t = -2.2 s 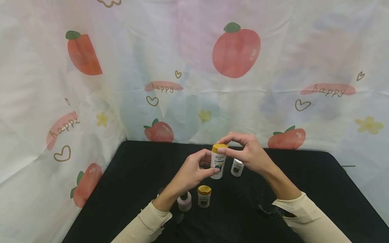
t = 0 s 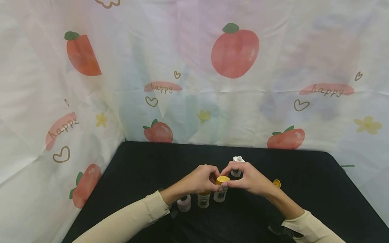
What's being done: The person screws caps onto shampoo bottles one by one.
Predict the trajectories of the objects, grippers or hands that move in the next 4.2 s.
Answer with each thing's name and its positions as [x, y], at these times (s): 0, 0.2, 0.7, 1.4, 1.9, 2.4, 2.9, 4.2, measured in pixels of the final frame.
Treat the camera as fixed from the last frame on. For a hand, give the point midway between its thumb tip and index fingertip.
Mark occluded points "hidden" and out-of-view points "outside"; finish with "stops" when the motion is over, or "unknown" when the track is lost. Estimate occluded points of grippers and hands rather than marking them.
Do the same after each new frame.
left hand: [228, 185] [228, 186] [226, 190] [231, 189] [227, 173] [231, 162] [239, 158] [244, 165]
right hand: [229, 179] [228, 181] [228, 187] [236, 184] [254, 177] [267, 177] [277, 184] [275, 185]

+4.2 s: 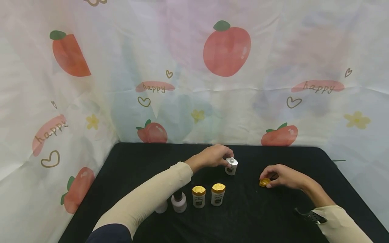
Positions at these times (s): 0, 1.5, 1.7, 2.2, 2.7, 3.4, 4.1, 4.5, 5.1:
white shampoo bottle: [231, 167] [203, 149] [199, 150] [196, 155] [193, 154] [205, 162] [202, 160] [203, 160] [206, 161]
gold bottle cap: [264, 182] [241, 166] [239, 165] [234, 165] [232, 163] [225, 156] [220, 148] [218, 146] [212, 142]
left hand: [238, 164] [211, 141] [207, 142] [204, 144] [201, 143] [213, 161] [210, 158] [210, 159] [213, 160]
right hand: [270, 182] [247, 166] [244, 165] [240, 164] [238, 162] [231, 157] [227, 149] [224, 145] [221, 143]

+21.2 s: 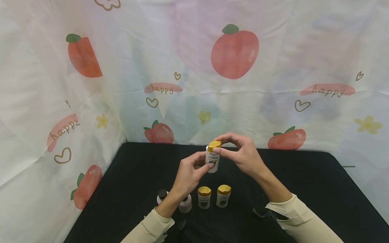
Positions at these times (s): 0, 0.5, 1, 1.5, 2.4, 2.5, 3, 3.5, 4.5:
white shampoo bottle: [212, 159] [212, 159] [213, 160] [212, 159] [215, 161] [215, 161] [215, 161] [223, 164] [240, 177]
gold bottle cap: [214, 146] [214, 145] [215, 145] [215, 144] [217, 145] [217, 145] [217, 147] [225, 150] [243, 168]
left hand: [220, 159] [220, 160] [221, 160] [221, 159] [222, 162] [222, 162] [223, 161] [229, 161] [247, 171]
right hand: [222, 147] [222, 147] [222, 146] [222, 145] [222, 146] [222, 146] [224, 148] [231, 151] [248, 168]

